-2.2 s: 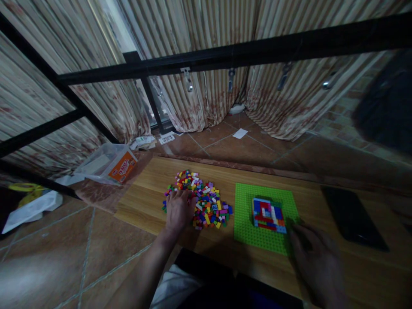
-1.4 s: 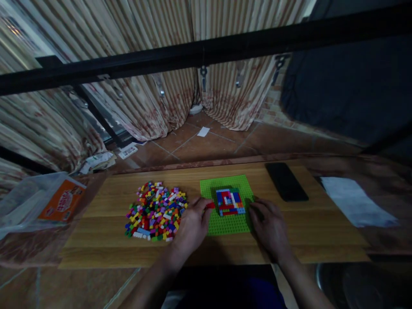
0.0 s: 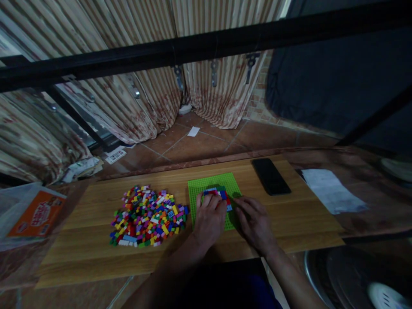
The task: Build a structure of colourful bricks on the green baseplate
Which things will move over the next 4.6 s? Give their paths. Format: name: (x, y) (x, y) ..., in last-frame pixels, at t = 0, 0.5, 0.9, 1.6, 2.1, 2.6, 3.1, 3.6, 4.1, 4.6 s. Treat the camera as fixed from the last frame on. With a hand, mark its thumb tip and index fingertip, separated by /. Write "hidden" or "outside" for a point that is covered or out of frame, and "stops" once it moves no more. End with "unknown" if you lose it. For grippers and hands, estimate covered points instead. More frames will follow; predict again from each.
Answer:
left hand: (226, 208)/(228, 206) (225, 211)/(227, 206) (223, 213)/(227, 205) (128, 230)/(124, 219) (129, 225)/(124, 218) (127, 226)/(124, 218) (112, 235)/(109, 225) (120, 221)/(121, 211) stops
right hand: (238, 210)/(233, 201) (237, 213)/(229, 203) (238, 214)/(228, 202) (240, 212)/(235, 201) (239, 213)/(236, 203) (240, 212)/(237, 203) (244, 209)/(244, 202) (143, 205)/(139, 200) (145, 203)/(144, 206) (138, 207)/(139, 207)

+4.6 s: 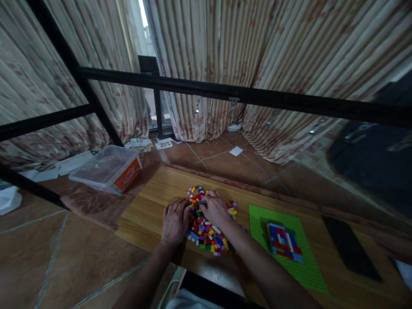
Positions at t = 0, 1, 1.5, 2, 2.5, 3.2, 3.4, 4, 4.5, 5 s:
grey brick: (203, 203) (304, 265) (308, 269) (309, 273) (298, 252) (294, 250) (293, 250) (294, 250) (296, 252) (299, 254)
right hand: (202, 204)/(200, 204) (307, 268)/(301, 262) (313, 274)/(303, 265) (313, 279)/(305, 270) (303, 257)/(295, 247) (301, 247)/(299, 243) (300, 246)/(298, 243) (299, 247)/(292, 241) (292, 253)/(297, 242) (293, 253)/(296, 241)

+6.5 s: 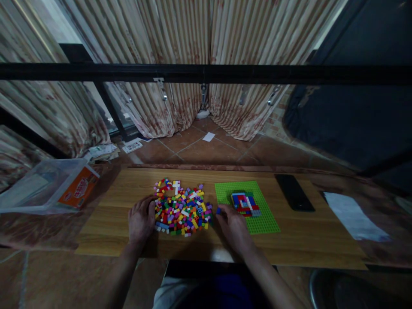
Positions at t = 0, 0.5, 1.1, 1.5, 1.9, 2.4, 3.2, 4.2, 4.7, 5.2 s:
white brick: hidden hidden hidden hidden hidden hidden (263, 200) (253, 198) stops
left hand: (154, 203)/(157, 199) (154, 203)/(157, 199) (151, 204)/(157, 200) (146, 205)/(154, 202) (144, 205)/(154, 205) (144, 204)/(152, 203) (148, 203)/(150, 199) stops
right hand: (220, 214)/(216, 209) (220, 218)/(213, 209) (193, 230)/(187, 231) (187, 218)/(184, 220) (174, 227)/(170, 229) (157, 228)/(155, 231) (264, 197)/(260, 200) (255, 198)/(253, 199) stops

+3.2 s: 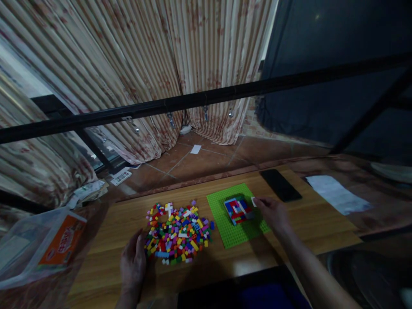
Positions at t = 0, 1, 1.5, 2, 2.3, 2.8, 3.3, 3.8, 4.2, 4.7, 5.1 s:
green baseplate with brick structure: (237, 214) (237, 214) (237, 214) (237, 214) (237, 214) (237, 214) (237, 214) (239, 215) (242, 214) (247, 217) (240, 220)
white brick: (254, 202) (245, 201) (246, 201) (245, 202) (247, 203) (245, 205) (247, 203) hidden hidden hidden hidden
right hand: (254, 199)/(252, 202) (247, 201)/(246, 202) (249, 200)/(248, 204) (247, 201)/(247, 204) (250, 199)/(247, 204) (247, 200)/(247, 204) (248, 200)/(247, 201) (229, 226)/(249, 202) (240, 222)/(247, 198) (263, 222)/(243, 197) (259, 223)/(235, 200)

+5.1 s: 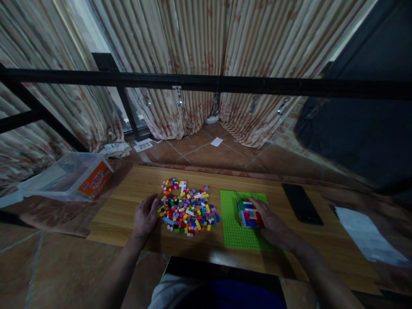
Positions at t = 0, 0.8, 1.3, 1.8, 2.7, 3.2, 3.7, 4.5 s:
right hand: (265, 229)/(248, 199) (261, 228)/(263, 203) (264, 227)/(266, 215) (264, 228)/(261, 219) (263, 228)/(259, 224) (266, 221)/(261, 221) (263, 219)/(259, 221) (262, 218)/(258, 221)

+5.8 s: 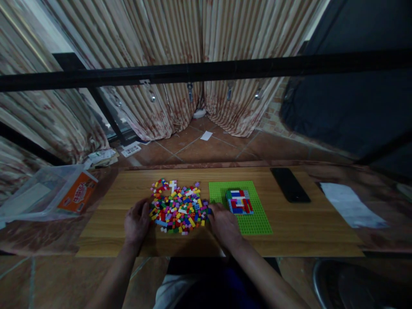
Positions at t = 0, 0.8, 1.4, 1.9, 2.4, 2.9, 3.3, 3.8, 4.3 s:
blue brick: (209, 211) (249, 215) (248, 199) (249, 201) (246, 201) (246, 202) (246, 202) hidden hidden
right hand: (212, 215)/(207, 210) (249, 218)/(247, 212) (251, 201)/(249, 200) (253, 199)/(249, 199) (250, 198)/(248, 198) (249, 198)/(248, 199) (249, 199)/(247, 200) (255, 210)/(250, 210) (213, 229)/(208, 225)

